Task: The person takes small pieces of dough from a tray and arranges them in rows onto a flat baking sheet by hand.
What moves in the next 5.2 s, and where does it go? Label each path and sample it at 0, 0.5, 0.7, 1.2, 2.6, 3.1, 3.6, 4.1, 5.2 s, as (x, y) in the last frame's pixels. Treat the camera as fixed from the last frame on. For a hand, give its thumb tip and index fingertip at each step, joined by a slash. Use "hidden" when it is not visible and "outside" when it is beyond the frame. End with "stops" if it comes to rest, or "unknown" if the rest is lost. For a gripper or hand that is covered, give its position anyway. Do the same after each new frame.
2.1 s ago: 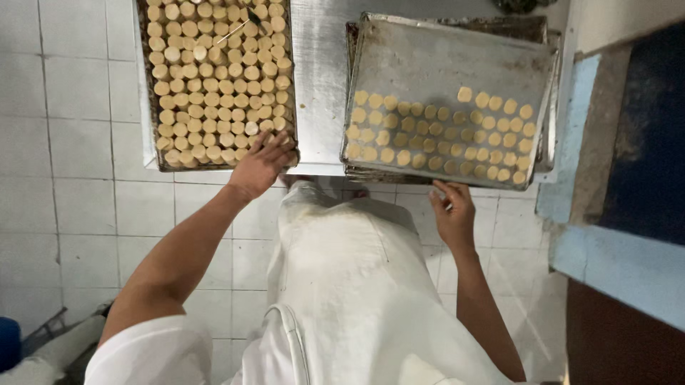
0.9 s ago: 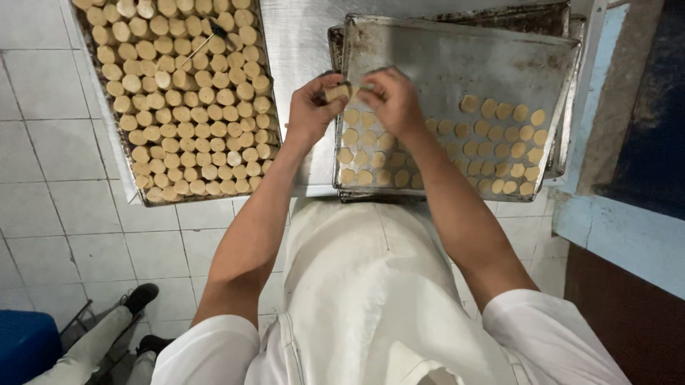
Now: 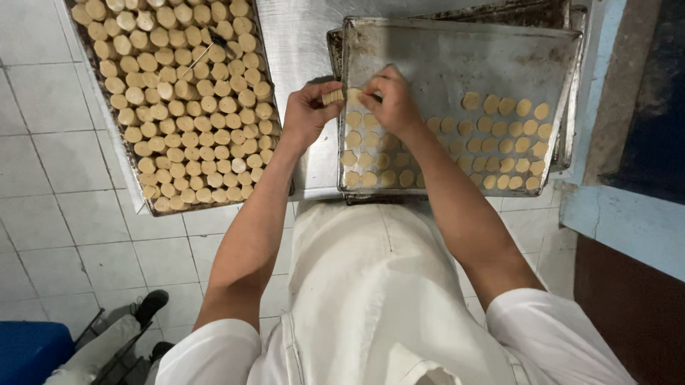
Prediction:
stack of dough discs: (333, 96) (347, 99) (347, 101) (349, 102) (358, 105) (360, 111) (374, 109) (362, 108) (371, 103)
left hand: (343, 105)/(341, 87) (353, 111)/(355, 91) (352, 111)/(356, 93) (356, 112)/(357, 94) (364, 111)/(364, 98) (364, 107)/(367, 108) (381, 117)/(384, 104) (364, 114)/(366, 99) (374, 113)/(373, 90)
right hand: (357, 97)/(365, 92) (363, 108)/(366, 104) (374, 105)/(379, 104) (364, 106)/(366, 105) (380, 110)/(382, 110) (384, 112)/(385, 113) (396, 106)/(411, 110) (373, 107)/(376, 103) (411, 104)/(418, 106)

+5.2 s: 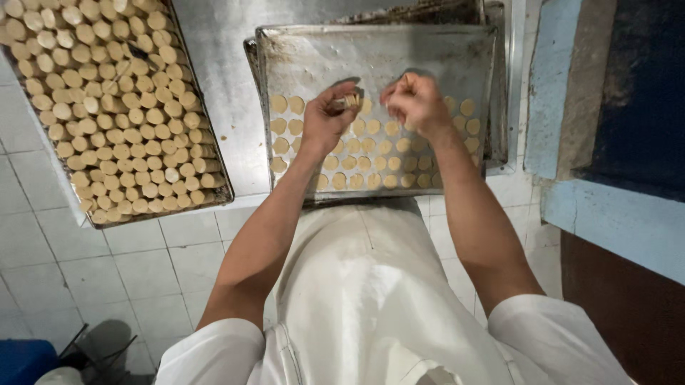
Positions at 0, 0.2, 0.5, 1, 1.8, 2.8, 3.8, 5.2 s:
stack of dough discs: (352, 102) (358, 104) (345, 100) (304, 86) (319, 80) (344, 77) hidden hidden
left hand: (356, 111)/(353, 88) (363, 112)/(362, 93) (352, 109)/(349, 85) (306, 94)/(297, 99) (318, 90)/(312, 92) (343, 89)/(343, 80) (255, 194)/(261, 175) (339, 107)/(338, 91)
right hand: (392, 99)/(399, 101) (369, 109)/(370, 111) (397, 97)/(406, 92) (311, 90)/(315, 87) (326, 83)/(328, 81) (355, 83)/(364, 87) (385, 67)/(390, 55) (346, 106)/(350, 103)

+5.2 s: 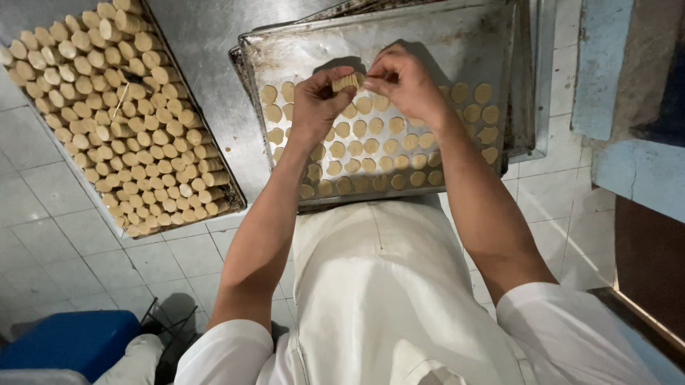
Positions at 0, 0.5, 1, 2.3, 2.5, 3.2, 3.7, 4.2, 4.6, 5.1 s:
stack of dough discs: (345, 82) (352, 79) (353, 69) (387, 64) (383, 67) (420, 63) (429, 58) (381, 44) (304, 65) (306, 55)
left hand: (353, 90)/(351, 72) (360, 87)/(359, 69) (359, 77)/(359, 60) (389, 74)/(390, 55) (389, 75)/(391, 57) (423, 72)/(427, 54) (435, 65)/(440, 49) (381, 56)/(375, 26) (308, 74)/(301, 76) (308, 64)/(302, 68)
right hand: (361, 87)/(365, 83) (364, 84)/(371, 78) (392, 70)/(405, 66) (415, 62)/(420, 57) (399, 66)/(406, 69) (436, 64)/(441, 58) (448, 54)/(451, 52) (434, 39)/(449, 35) (317, 72)/(324, 58) (317, 57)/(324, 53)

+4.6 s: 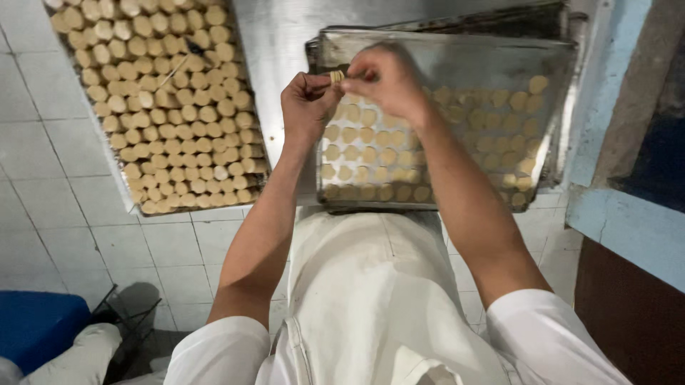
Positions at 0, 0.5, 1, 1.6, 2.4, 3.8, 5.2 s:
stack of dough discs: (336, 77) (338, 68) (350, 73) (341, 68) (364, 82) (377, 73) hidden
left hand: (338, 86)/(330, 86) (339, 77)/(333, 79) (349, 83)/(345, 86) (342, 75)/(337, 80) (358, 82)/(362, 81) (375, 81)/(372, 83) outside
right hand: (347, 87)/(356, 75) (349, 73)/(355, 71) (359, 78)/(361, 79) (374, 73)/(381, 72) (370, 80)/(373, 79) (380, 81)/(384, 79) (441, 64)/(456, 70)

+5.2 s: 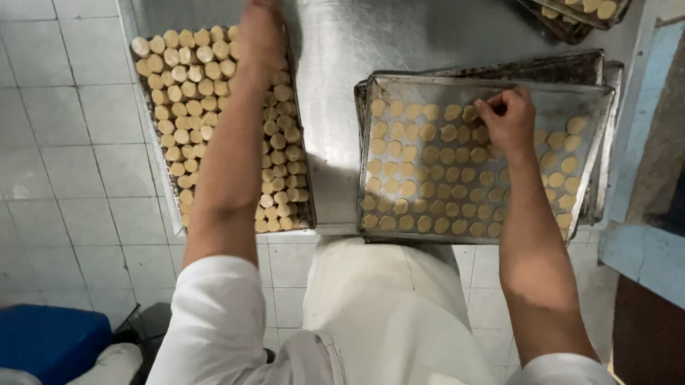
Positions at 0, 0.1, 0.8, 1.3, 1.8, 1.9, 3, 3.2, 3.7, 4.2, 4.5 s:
stack of dough discs: hidden hidden (436, 109) (443, 113) (447, 116) (442, 116) (443, 112) (447, 113) (476, 117) (497, 121) (503, 124)
left hand: (280, 21)/outside (282, 11)/outside (438, 121)/(441, 100) (449, 123)/(450, 105) (448, 124)/(451, 109) (449, 126)/(450, 111) (449, 120)/(451, 104) (448, 119)/(442, 101) (477, 126)/(466, 127) (495, 131)/(485, 131) (499, 132)/(492, 133)
right hand: (477, 104)/(491, 109) (478, 107)/(490, 112) (456, 118)/(459, 123) (465, 118)/(472, 116) (458, 117)/(462, 114) (452, 122)/(457, 119) (454, 120)/(456, 118) (451, 117)/(453, 114) (494, 127)/(503, 125) (509, 129)/(516, 124) (510, 129)/(510, 130)

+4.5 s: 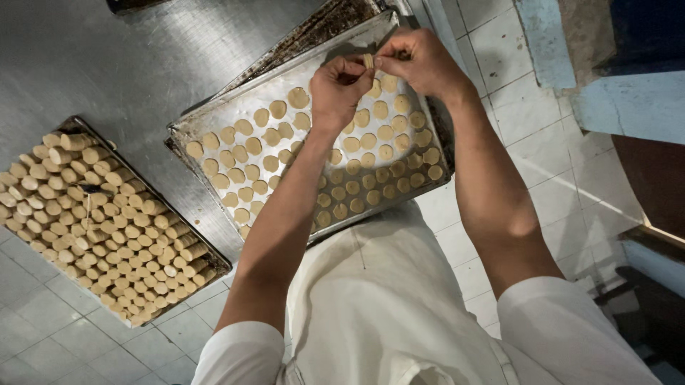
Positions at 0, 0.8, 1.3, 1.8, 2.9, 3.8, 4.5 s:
stack of dough discs: (368, 61) (356, 47) hidden hidden hidden hidden hidden
stack of dough discs: hidden hidden hidden hidden hidden (216, 118) (243, 107)
left hand: (370, 72)/(365, 75) (357, 57)/(357, 54) (348, 65)/(345, 62) (363, 44)/(363, 39) (137, 110)/(134, 90) (231, 123)/(216, 102) (255, 112)/(247, 92)
right hand: (376, 63)/(379, 62) (370, 47)/(375, 44) (374, 46)/(380, 31) (386, 31)/(382, 24) (235, 137)/(232, 124) (251, 104)/(262, 96) (257, 103)/(259, 100)

